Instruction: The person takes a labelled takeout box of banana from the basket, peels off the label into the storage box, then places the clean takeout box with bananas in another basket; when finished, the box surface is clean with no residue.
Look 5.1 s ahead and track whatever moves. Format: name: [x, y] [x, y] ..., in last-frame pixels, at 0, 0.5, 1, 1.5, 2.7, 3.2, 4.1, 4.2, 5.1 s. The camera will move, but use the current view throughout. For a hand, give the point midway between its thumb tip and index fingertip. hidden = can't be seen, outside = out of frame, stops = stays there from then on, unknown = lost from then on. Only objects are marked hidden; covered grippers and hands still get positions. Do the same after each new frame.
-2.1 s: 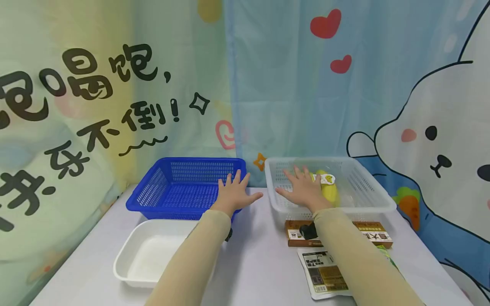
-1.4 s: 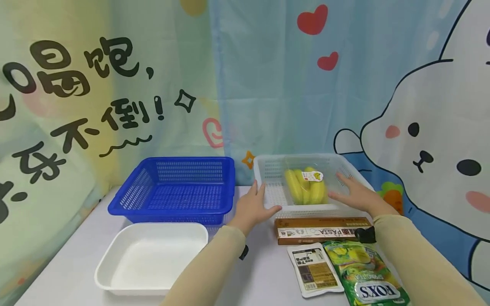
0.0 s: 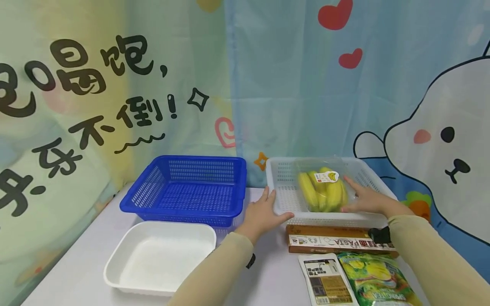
clear plastic box of bananas: [322, 188] [321, 188] [323, 178] [307, 178] [289, 205] [290, 212] [272, 259] [270, 264] [266, 273]
white banana label sticker: [327, 177] [327, 176] [329, 162] [314, 164] [287, 188] [286, 196] [269, 243] [268, 248] [264, 258]
left hand: [288, 199] [288, 199] [288, 193] [276, 162] [254, 182] [252, 201] [235, 253] [234, 257] [233, 269]
right hand: [344, 191] [344, 191] [348, 179] [338, 183] [340, 188] [343, 189] [320, 233] [319, 237] [309, 244]

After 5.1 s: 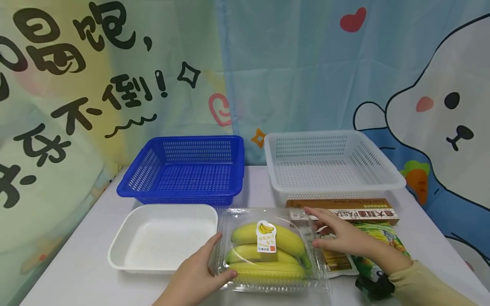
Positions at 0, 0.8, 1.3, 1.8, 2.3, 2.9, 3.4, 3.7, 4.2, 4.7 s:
left hand: [237, 248] [237, 250] [234, 239] [258, 237] [258, 238] [258, 239] [258, 239] [258, 238] [259, 239] [256, 233]
right hand: [310, 221] [309, 223] [309, 223] [309, 223] [284, 231] [275, 233] [273, 233] [273, 230] [272, 227] [274, 222]

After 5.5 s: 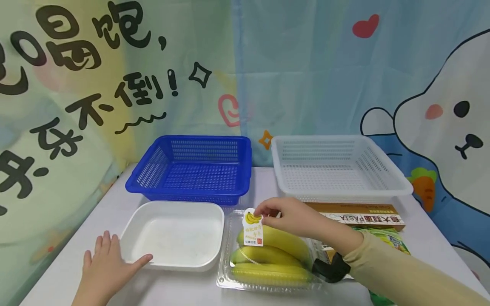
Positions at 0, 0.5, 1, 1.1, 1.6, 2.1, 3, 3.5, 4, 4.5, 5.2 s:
clear plastic box of bananas: [271, 253] [271, 253] [271, 253] [271, 253] [271, 253] [271, 253] [271, 253] [271, 253] [271, 253] [278, 252] [284, 247]
white banana label sticker: [253, 228] [195, 223] [181, 228] [181, 232] [184, 241] [187, 244] stops
left hand: [145, 243] [145, 249] [148, 251] [147, 251] [148, 249] [148, 249] [144, 249] [152, 238] [227, 252] [241, 258] [247, 250]
right hand: [264, 217] [204, 211] [190, 216] [188, 219] [187, 229] [196, 231] [206, 208] [296, 215] [324, 243] [315, 255] [321, 250]

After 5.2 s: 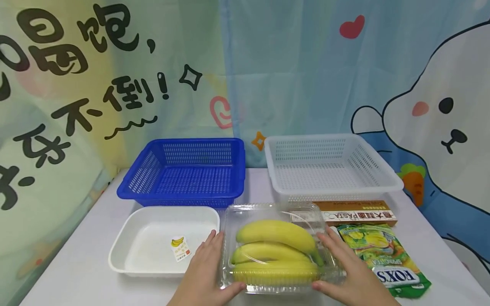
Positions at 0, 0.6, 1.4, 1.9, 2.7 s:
clear plastic box of bananas: [276, 249] [249, 214] [204, 155] [195, 160] [193, 171]
left hand: [241, 252] [215, 216] [179, 158] [174, 161] [175, 175]
right hand: [315, 250] [289, 213] [236, 156] unknown

